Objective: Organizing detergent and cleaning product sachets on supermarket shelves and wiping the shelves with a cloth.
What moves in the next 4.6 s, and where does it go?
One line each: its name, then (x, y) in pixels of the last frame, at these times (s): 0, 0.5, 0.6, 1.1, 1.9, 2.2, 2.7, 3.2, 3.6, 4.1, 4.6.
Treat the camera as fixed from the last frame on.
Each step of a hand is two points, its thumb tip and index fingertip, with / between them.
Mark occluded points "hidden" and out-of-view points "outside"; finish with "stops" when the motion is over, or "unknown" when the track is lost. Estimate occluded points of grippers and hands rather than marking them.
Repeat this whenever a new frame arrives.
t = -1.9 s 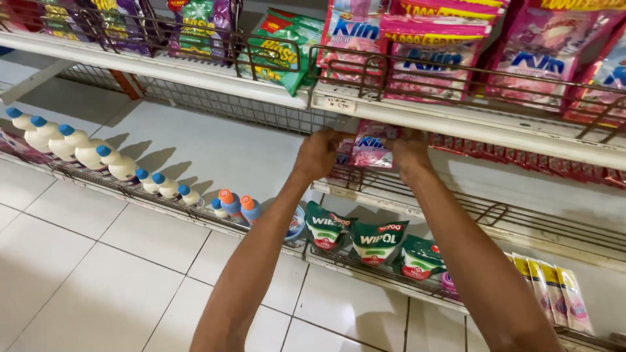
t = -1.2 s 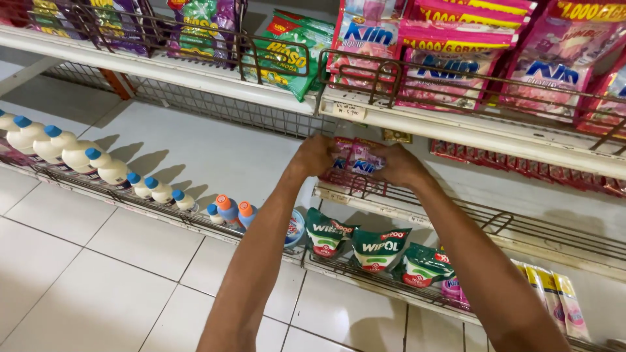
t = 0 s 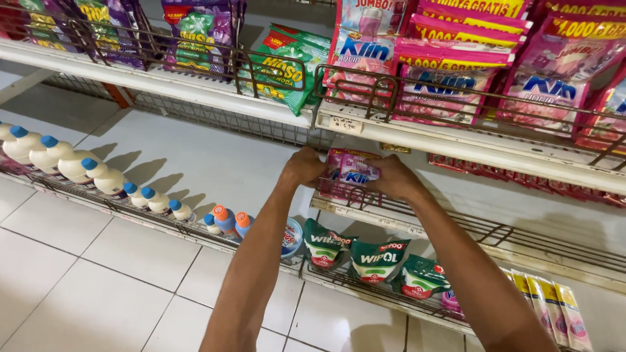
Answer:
left hand: (331, 166)/(320, 169) (330, 174)/(317, 180) (330, 175)/(318, 182) (326, 174)/(320, 182) (313, 165)/(310, 172) (362, 190)/(355, 193) outside outside outside outside outside
right hand: (365, 188)/(365, 161) (367, 188)/(366, 164) (366, 188)/(366, 164) (363, 189)/(364, 165) (369, 183)/(373, 167) (436, 224)/(437, 206) outside outside outside outside outside

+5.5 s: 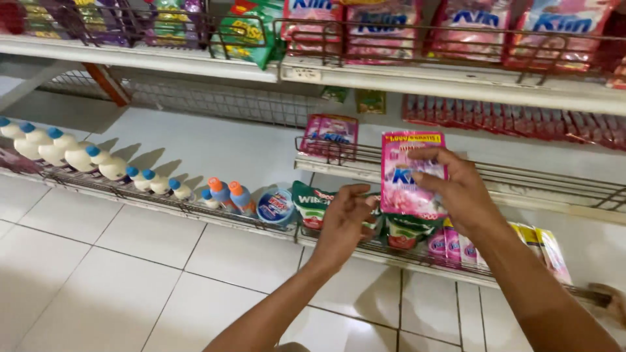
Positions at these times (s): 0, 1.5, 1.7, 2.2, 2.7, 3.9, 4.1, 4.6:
pink So Klin detergent sachet: (413, 175) (344, 138) (344, 139) (339, 134) stops
red plastic basket: hidden hidden hidden hidden outside outside outside (440, 335)
left hand: (371, 200)/(372, 193) (308, 138)/(318, 141) (311, 140)/(319, 144) (364, 220)/(376, 214) outside outside outside/(458, 349) (356, 305)/(351, 298)
right hand: (413, 181)/(410, 161) (344, 151)/(334, 130) (339, 151)/(331, 131) (493, 242)/(501, 216) outside outside outside outside

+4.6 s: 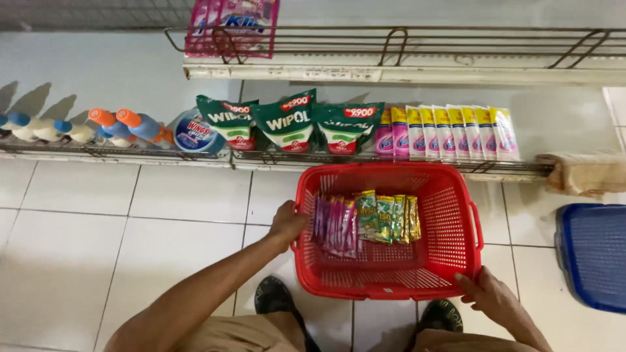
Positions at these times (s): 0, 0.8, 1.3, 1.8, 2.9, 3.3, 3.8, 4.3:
pink So Klin detergent sachet: hidden hidden (334, 196) (310, 146) (248, 4) (252, 15) (254, 14) (243, 2)
left hand: (307, 218)/(303, 212) (310, 180)/(313, 177) (319, 168)/(316, 157) (307, 156)/(309, 144) (239, 33)/(238, 35) (242, 53)/(233, 47) (238, 56)/(236, 41) (278, 68)/(272, 48)
right hand: (461, 273)/(469, 278) (313, 212)/(321, 209) (362, 202)/(362, 200) (342, 158)/(352, 124) (271, 15)/outside (277, 41)/(276, 10) (277, 44)/(264, 8) (312, 54)/(308, 37)

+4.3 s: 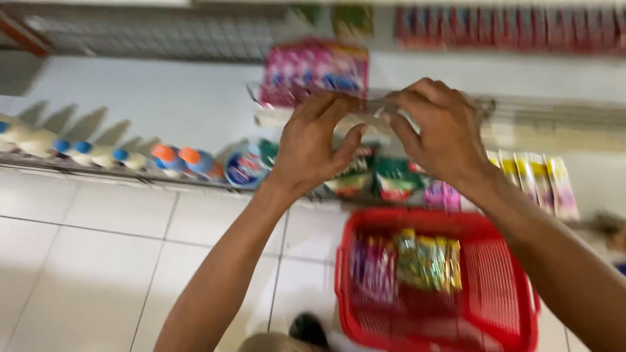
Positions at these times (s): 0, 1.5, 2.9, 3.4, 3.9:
pink So Klin detergent sachet: hidden hidden (402, 267) (421, 248) (429, 98)
left hand: (359, 132)/(355, 113) (370, 234)/(367, 219) (394, 267)/(388, 262) (413, 247)/(412, 233) (334, 117)/(333, 101)
right hand: (393, 119)/(390, 102) (352, 259)/(355, 255) (413, 257)/(406, 245) (433, 249)/(450, 204) (442, 93)/(446, 50)

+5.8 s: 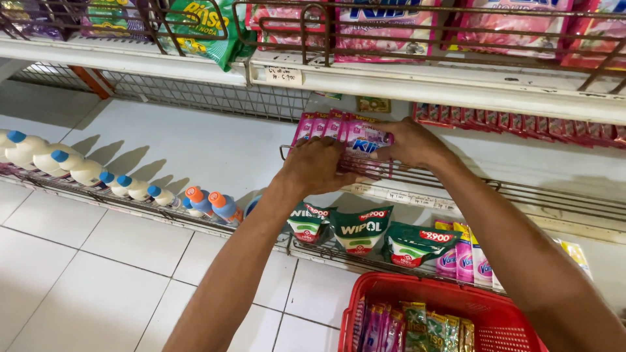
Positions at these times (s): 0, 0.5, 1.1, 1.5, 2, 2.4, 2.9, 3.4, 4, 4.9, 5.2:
pink So Klin detergent sachet: hidden hidden hidden hidden hidden hidden (373, 338) (394, 336) (419, 304) (393, 140) (387, 145)
left hand: (358, 181)/(337, 157) (345, 189)/(329, 161) (380, 348)/(373, 332) (362, 327)/(365, 325) (367, 326)/(377, 315) (367, 326)/(373, 318) (363, 321)/(376, 313) (379, 303)/(378, 283) (402, 295)/(402, 281) (363, 174)/(350, 156) (368, 181)/(347, 166)
right hand: (373, 160)/(372, 129) (385, 152)/(387, 133) (398, 332)/(390, 312) (392, 337)/(387, 331) (363, 335)/(361, 327) (359, 329)/(364, 328) (371, 334)/(374, 332) (414, 335)/(407, 324) (428, 308)/(424, 280) (401, 135)/(403, 117) (400, 143)/(398, 123)

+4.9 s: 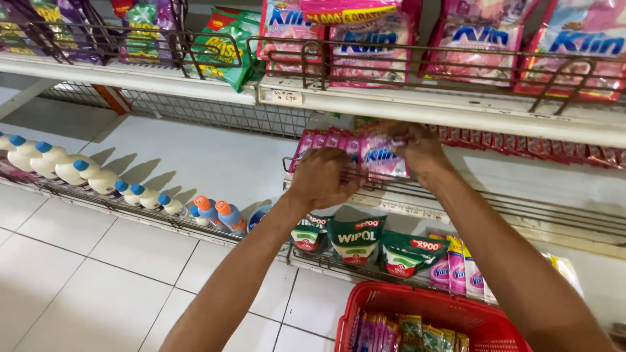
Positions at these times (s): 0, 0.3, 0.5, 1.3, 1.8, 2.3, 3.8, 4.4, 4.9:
pink So Klin detergent sachet: (384, 154) (380, 159) (373, 163) (378, 169) (383, 175) (385, 177) hidden hidden hidden
left hand: (357, 182)/(346, 167) (361, 190)/(343, 176) (356, 192)/(341, 176) (362, 202)/(352, 171) (340, 214)/(338, 202) (348, 219)/(347, 205) (381, 310)/(383, 301) (376, 326)/(380, 315) (381, 307)/(381, 299)
right hand: (392, 150)/(393, 134) (392, 157)/(390, 140) (386, 170)/(382, 150) (363, 169)/(361, 129) (352, 154)/(346, 130) (353, 153)/(349, 129) (389, 330)/(384, 330) (358, 338)/(364, 343) (395, 337)/(392, 340)

